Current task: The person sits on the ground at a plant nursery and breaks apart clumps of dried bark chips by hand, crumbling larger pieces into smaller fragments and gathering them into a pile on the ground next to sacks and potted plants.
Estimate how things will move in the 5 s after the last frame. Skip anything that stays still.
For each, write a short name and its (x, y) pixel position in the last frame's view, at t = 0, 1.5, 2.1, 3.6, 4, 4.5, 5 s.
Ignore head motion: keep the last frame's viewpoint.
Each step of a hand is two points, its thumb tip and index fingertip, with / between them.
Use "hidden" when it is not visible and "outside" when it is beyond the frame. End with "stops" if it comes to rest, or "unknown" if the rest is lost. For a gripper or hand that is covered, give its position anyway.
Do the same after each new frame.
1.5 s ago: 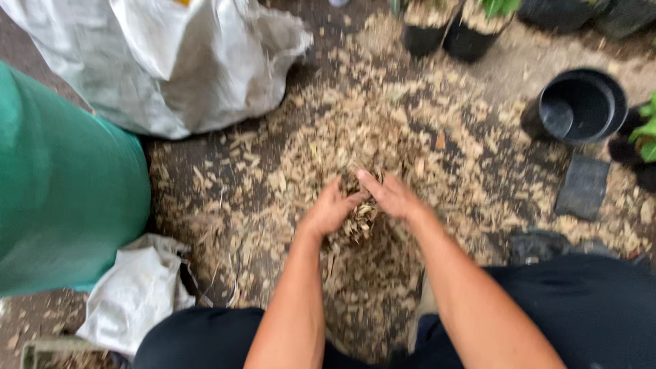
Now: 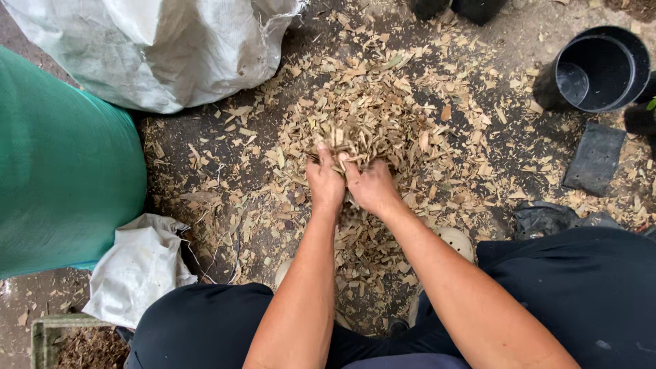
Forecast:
pile of dried bark chips: (354, 154) (355, 167) (361, 164) (353, 142) (365, 155) (358, 156) (360, 168)
small thin twig: hidden hidden hidden (353, 162) (183, 132) outside hidden
left hand: (322, 144)/(342, 161) (346, 184)/(328, 169) (358, 178)/(359, 175) (345, 162)/(348, 158) (161, 159)/(163, 154) outside (78, 307)/(55, 292)
right hand: (346, 165)/(354, 184) (370, 194)/(376, 170) (369, 187)/(368, 197) (362, 161)/(360, 167) (372, 185)/(406, 176) (359, 228)/(381, 195) (358, 186)/(364, 188)

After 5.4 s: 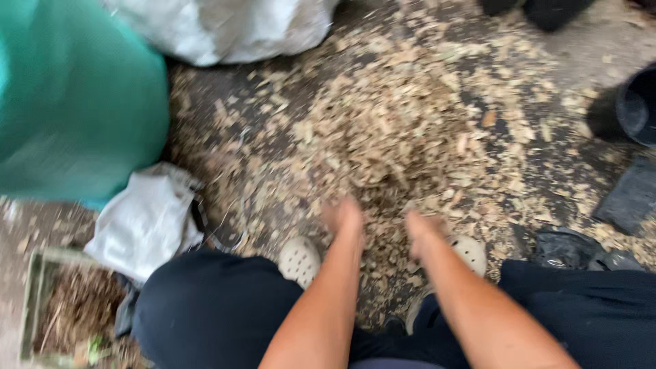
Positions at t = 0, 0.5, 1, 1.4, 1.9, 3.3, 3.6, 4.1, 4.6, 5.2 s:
pile of dried bark chips: (390, 154) (388, 165) (389, 160) (387, 150) (391, 151) (395, 151) (397, 169) (396, 156) (388, 154) (391, 144)
left hand: (344, 186)/(321, 192) (359, 199)/(346, 202) (372, 188)/(350, 188) (389, 179)/(373, 181) (379, 164)/(390, 165) (381, 181)/(383, 159) (392, 186)/(387, 169) (387, 168)/(386, 159) (375, 151)/(359, 163) (369, 156)/(360, 168)
right hand: (409, 203)/(445, 209) (428, 184)/(427, 186) (411, 189)/(422, 186) (394, 192)/(389, 188) (406, 157)/(422, 148) (413, 153)/(395, 162) (390, 160)/(409, 169) (421, 144)/(406, 153) (390, 170)/(393, 178) (388, 159)/(381, 164)

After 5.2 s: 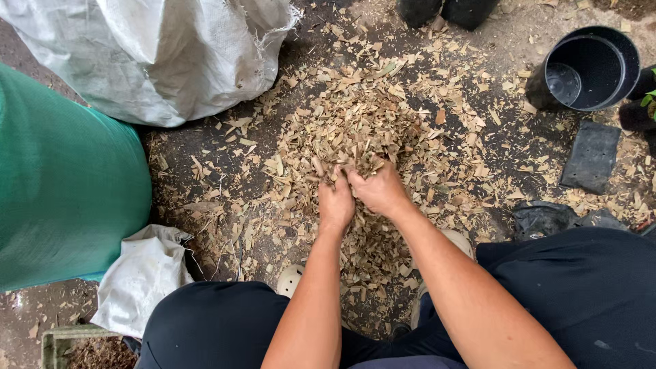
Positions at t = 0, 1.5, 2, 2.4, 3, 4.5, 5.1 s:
pile of dried bark chips: (354, 156) (348, 153) (345, 162) (350, 175) (353, 174) (358, 167) (347, 152)
left hand: (338, 171)/(335, 183) (343, 162)/(345, 161) (351, 177)/(313, 160) (388, 279)/(378, 274) (414, 257)/(408, 238) (340, 218)/(331, 207) (347, 178)/(330, 186)
right hand: (353, 171)/(348, 176) (368, 158)/(370, 145) (378, 124)/(379, 100) (369, 163)/(370, 125) (487, 205)/(482, 162) (367, 210)/(394, 196) (349, 192)/(353, 178)

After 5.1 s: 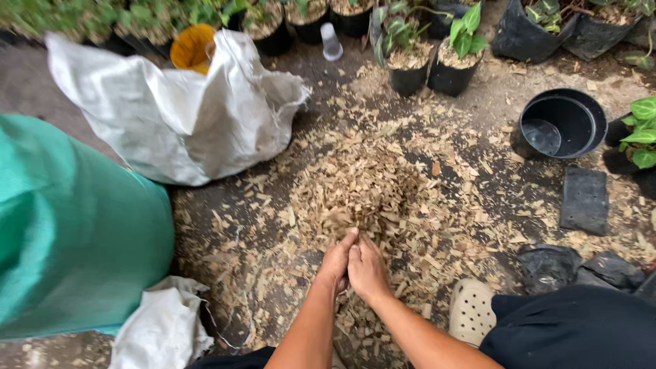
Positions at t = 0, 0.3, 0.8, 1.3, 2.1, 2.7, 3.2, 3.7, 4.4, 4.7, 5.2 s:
pile of dried bark chips: (354, 205) (339, 200) (349, 186) (348, 187) (355, 193) (353, 199) (358, 203) (357, 196) (359, 188) (356, 197) (353, 198)
left hand: (354, 229)/(339, 238) (330, 200)/(330, 200) (339, 172)/(345, 173) (340, 174)/(347, 180) (357, 190)/(358, 193) (349, 176)/(355, 180) (356, 179)/(355, 185) (338, 174)/(347, 187) (332, 178)/(347, 197) (341, 184)/(345, 189) (343, 184)/(355, 192)
right hand: (356, 242)/(360, 229) (359, 215)/(349, 201) (364, 168)/(367, 163) (354, 174)/(365, 186) (370, 172)/(377, 177) (356, 178)/(370, 170) (379, 180)/(362, 197) (359, 195)/(375, 216) (355, 193)/(373, 177) (370, 205)/(372, 186) (355, 193)/(368, 163)

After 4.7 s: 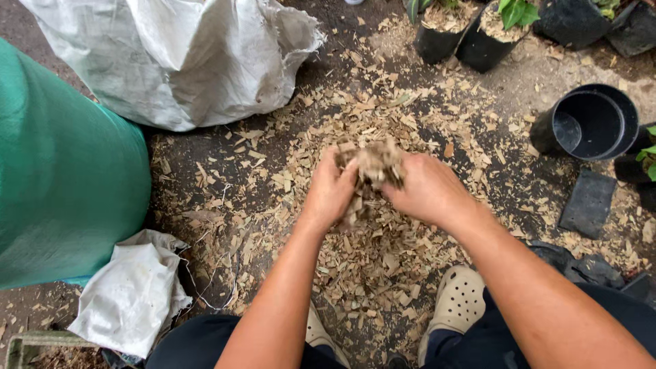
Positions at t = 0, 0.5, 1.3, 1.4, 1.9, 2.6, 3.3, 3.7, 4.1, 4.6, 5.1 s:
left hand: (354, 160)/(356, 165) (356, 160)/(365, 169) (366, 163)/(365, 179) (363, 164)/(365, 176) (362, 160)/(365, 175) (378, 175)/(378, 169) (381, 178)/(380, 194) (385, 197)/(384, 188) (378, 171)/(377, 187) (362, 169)/(374, 184) (368, 158)/(362, 173)
right hand: (384, 189)/(387, 167) (372, 174)/(387, 140) (377, 165)/(381, 181) (378, 163)/(382, 180) (379, 165)/(380, 184) (402, 140)/(383, 150) (394, 146)/(391, 177) (366, 184)/(393, 199) (399, 146)/(391, 176) (373, 171)/(380, 188) (380, 160)/(379, 164)

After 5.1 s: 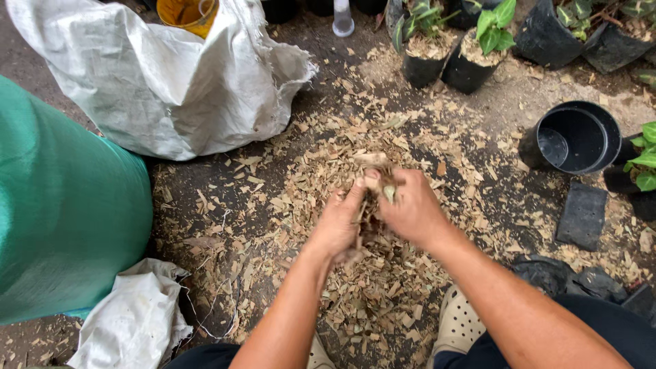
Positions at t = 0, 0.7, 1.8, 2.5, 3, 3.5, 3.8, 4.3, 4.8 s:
pile of dried bark chips: (371, 195) (357, 204) (363, 219) (353, 197) (352, 201) (357, 201) (360, 198) (357, 204) (353, 190)
left hand: (361, 181)/(357, 194) (339, 184)/(355, 192) (350, 236)/(330, 232) (343, 203)/(347, 206) (348, 196)/(354, 200) (353, 206)/(353, 199) (357, 203)/(364, 192) (356, 217)/(359, 222) (344, 182)/(355, 193)
right hand: (373, 182)/(372, 186) (370, 213)/(366, 207) (373, 252)/(390, 237) (353, 222)/(350, 206) (365, 190)/(375, 175) (365, 190)/(379, 169) (375, 182)/(383, 169) (364, 190)/(359, 180) (367, 184)/(363, 205)

